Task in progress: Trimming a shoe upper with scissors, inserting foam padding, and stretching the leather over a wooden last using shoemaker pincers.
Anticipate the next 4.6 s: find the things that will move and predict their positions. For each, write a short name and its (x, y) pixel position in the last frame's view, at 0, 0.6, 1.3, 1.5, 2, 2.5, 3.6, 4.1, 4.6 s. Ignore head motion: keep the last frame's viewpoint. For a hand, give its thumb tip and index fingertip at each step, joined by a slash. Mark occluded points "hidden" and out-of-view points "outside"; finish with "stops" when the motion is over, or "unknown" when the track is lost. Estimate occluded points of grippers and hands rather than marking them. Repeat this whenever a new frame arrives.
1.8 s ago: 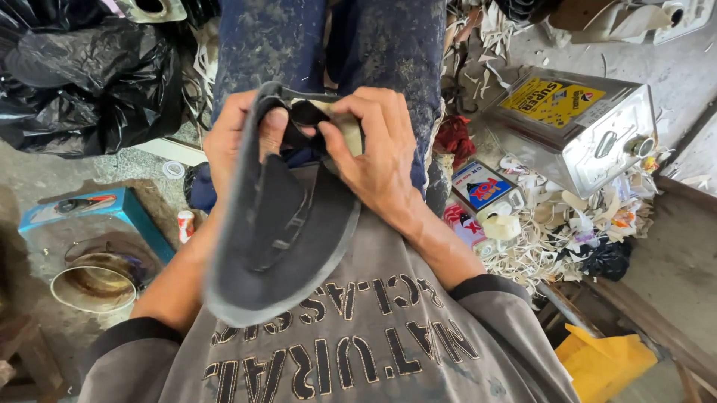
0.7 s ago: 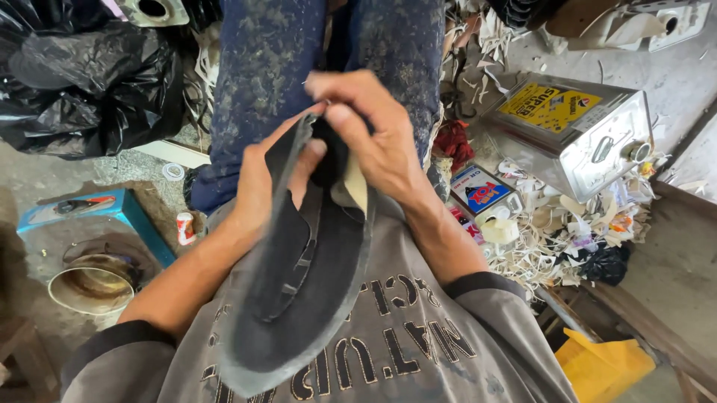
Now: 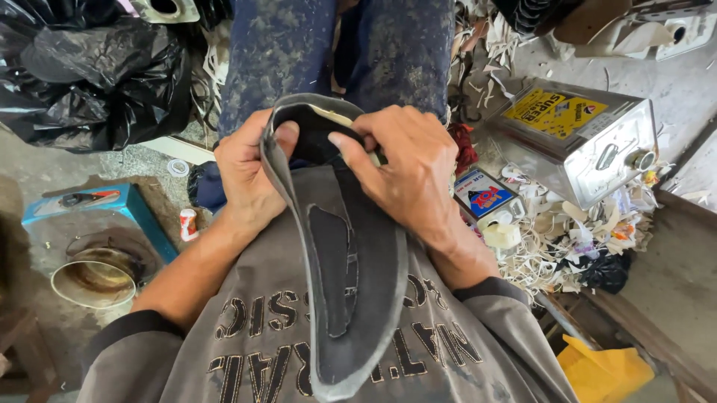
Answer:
black leather shoe upper: (342, 246) (298, 246) (333, 205) (340, 210) (181, 134) (280, 152) (279, 144) (311, 191) (312, 195)
wooden-handled hammer: hidden hidden hidden hidden outside outside (438, 136) (411, 163) (411, 163)
left hand: (286, 126)/(296, 122) (317, 128)/(318, 126) (287, 103)/(299, 93) (313, 114)/(306, 92) (313, 128)/(304, 133) (326, 113)/(326, 104) (292, 55)/(271, 50) (306, 85)/(311, 68) (304, 67)/(312, 44)
right hand: (334, 134)/(355, 138) (359, 94)/(342, 64) (336, 120)/(348, 69) (332, 127)/(339, 116) outside outside (435, 167)/(445, 140) outside outside

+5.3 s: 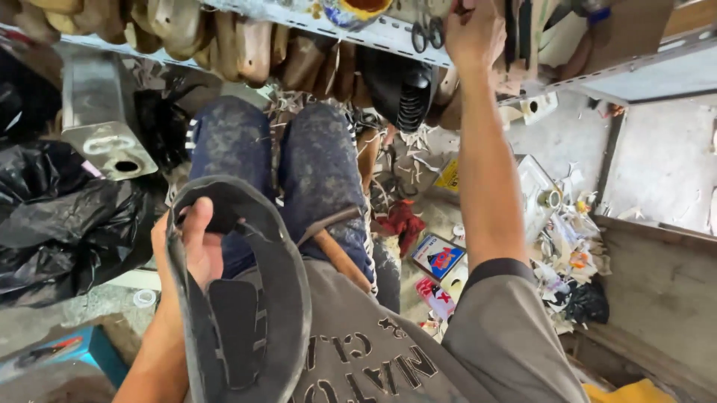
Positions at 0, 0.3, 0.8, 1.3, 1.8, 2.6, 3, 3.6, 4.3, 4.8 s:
black leather shoe upper: (244, 297) (254, 298) (237, 315) (280, 306) (276, 318) (275, 327) (284, 320) (281, 333) (293, 338) (279, 348)
black-handled scissors: (427, 27) (428, 29) (429, 32) (379, 186) (324, 249) (328, 255) (320, 263) (317, 261) (321, 256) (314, 258)
left hand: (207, 200)/(216, 196) (200, 198)/(208, 193) (193, 201)/(212, 184) (224, 216)/(232, 215) (215, 235)/(228, 257) (228, 234)/(226, 268) (240, 235)/(238, 268) (243, 237)/(235, 273) (248, 247)/(263, 250) (257, 249)/(259, 280)
right hand: (453, 21)/(453, 15) (422, 32)/(428, 30) (436, 43)/(430, 20) (373, 219)/(375, 186) (348, 271)/(334, 242) (354, 278)/(338, 251) (349, 281)/(334, 259) (340, 283)/(328, 255) (342, 278)/(327, 256) (335, 282)/(324, 255)

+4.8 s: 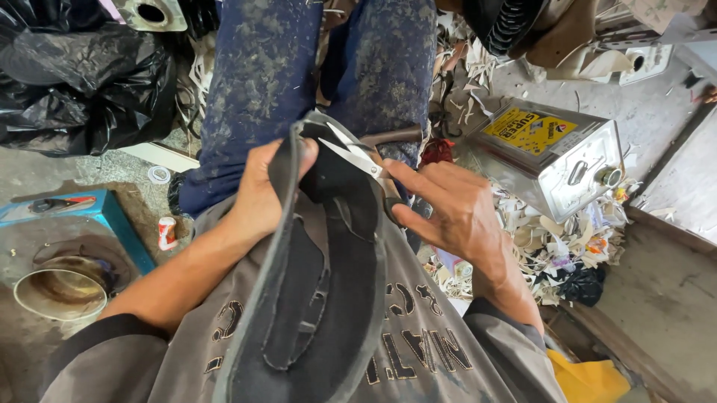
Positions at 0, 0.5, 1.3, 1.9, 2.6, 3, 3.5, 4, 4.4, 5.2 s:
black leather shoe upper: (314, 257) (278, 252) (274, 242) (304, 187) (284, 192) (283, 190) (296, 191) (295, 192) (236, 201) (188, 185)
black-handled scissors: (374, 170) (490, 109) (419, 119) (368, 115) (357, 189) (359, 188) (350, 181) (353, 179) (507, 64) hidden
left hand: (307, 142)/(302, 179) (311, 122)/(310, 141) (317, 138)/(297, 99) (270, 111)/(251, 65) (240, 126)/(256, 168) (252, 127)/(259, 166) (266, 133)/(277, 138) (271, 139)/(284, 145) (259, 103)/(269, 111) (330, 157)/(325, 151)
right hand: (393, 203)/(388, 169) (459, 139)/(480, 101) (403, 158)/(418, 123) (349, 167)/(353, 125) (377, 224)/(374, 184) (381, 221)/(375, 186) (373, 214)/(366, 178) (380, 216)/(369, 184) (480, 110)/(502, 81) (445, 28)/outside

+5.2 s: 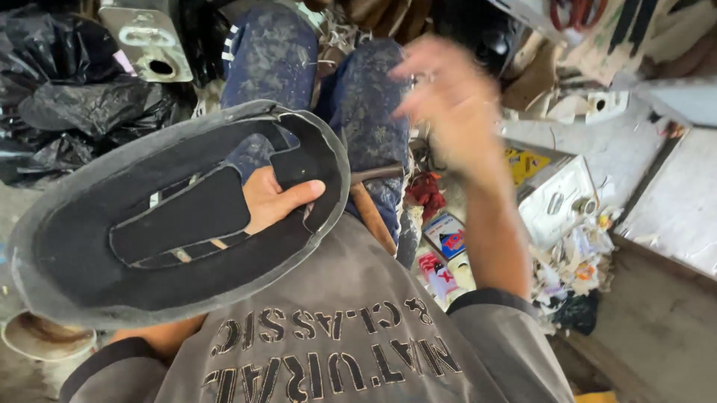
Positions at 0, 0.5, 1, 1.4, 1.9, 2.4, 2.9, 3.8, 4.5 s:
black leather shoe upper: (185, 218) (156, 199) (166, 190) (255, 159) (309, 156) (320, 140) (314, 130) (314, 138) (345, 182)
wooden-handled hammer: (367, 204) (367, 204) (375, 187) outside (581, 16) stops
left hand: (318, 193)/(315, 188) (284, 184)/(280, 179) (301, 173)/(296, 173) (336, 204)/(313, 219) (337, 190)/(321, 188) (193, 123)/(215, 122) (251, 156)/(263, 160) (261, 185)/(267, 184) (285, 151)/(282, 166)
right hand: (418, 85)/(428, 46) (400, 179)/(414, 159) (375, 210)/(386, 187) (600, 6)/outside (351, 145)/(356, 105) (339, 121)/(330, 117) (277, 200)/(297, 174) (287, 163)/(292, 159) (342, 155)/(363, 103)

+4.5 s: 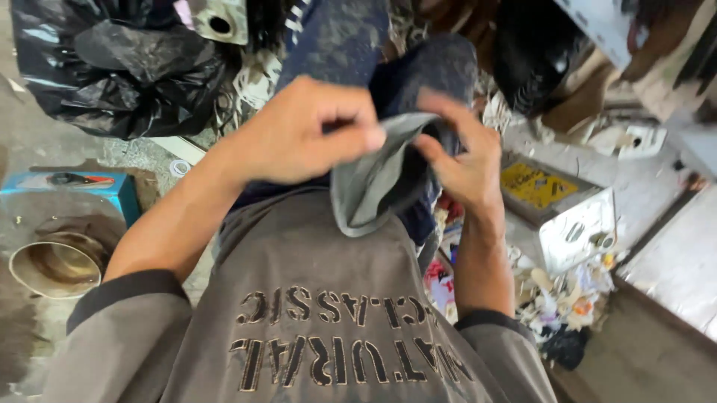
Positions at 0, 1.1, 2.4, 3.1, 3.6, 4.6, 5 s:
plain silver metal tin: (218, 19) outside (387, 95) (392, 92) (383, 91) (400, 83) (379, 86)
small black plastic bag: hidden (232, 4) (425, 175) (348, 71) (334, 79) (273, 67) (451, 127)
curved cream padding strip: hidden hidden (422, 153) (422, 153) (419, 86) (704, 154) (447, 199)
left hand: (375, 130)/(363, 145) outside (431, 171)/(425, 106) (302, 38)/(321, 33) (287, 37)/(305, 30) (335, 107)/(324, 99) (430, 166)/(460, 60)
right hand: (412, 145)/(442, 97) (464, 118)/(480, 96) (498, 131)/(469, 118) (396, 159)/(405, 142) (373, 146)/(333, 126) outside (434, 228)/(439, 222)

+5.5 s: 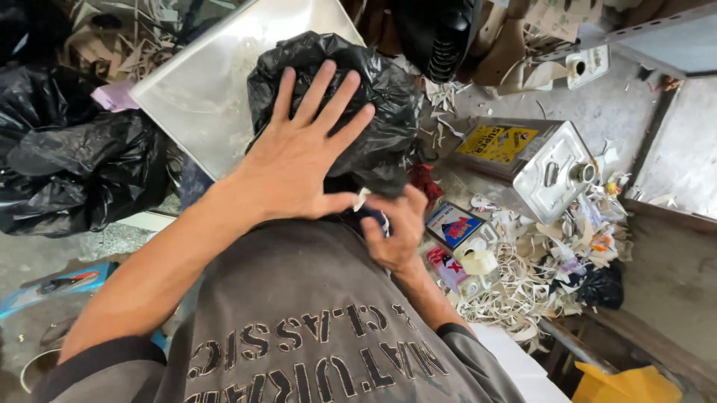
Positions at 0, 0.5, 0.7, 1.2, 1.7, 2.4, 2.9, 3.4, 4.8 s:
black leather shoe upper: (314, 192) (314, 192) (301, 149) (263, 124) (251, 141) (300, 202) (307, 184) (293, 181) (333, 151)
plain silver metal tin: (247, 95) (174, 106) (46, 115) (167, 83) (151, 89) stops
small black plastic bag: (342, 106) (261, 98) (59, 95) (187, 58) (169, 44) stops
left hand: (356, 198)/(369, 98) (85, 116)/(99, 94) outside/(31, 123) (144, 106)/(134, 137) (137, 73)/(160, 70) (274, 156)/(287, 170) (254, 139)/(269, 159) (262, 126)/(272, 146) (327, 77)/(287, 104)
right hand: (366, 213)/(369, 201) (330, 139)/(356, 75) (329, 164)/(341, 138) (316, 149)/(319, 144) (325, 149)/(321, 148) (304, 177)/(292, 175) (331, 168)/(344, 131) (301, 155)/(304, 168) (379, 107)/(374, 80)

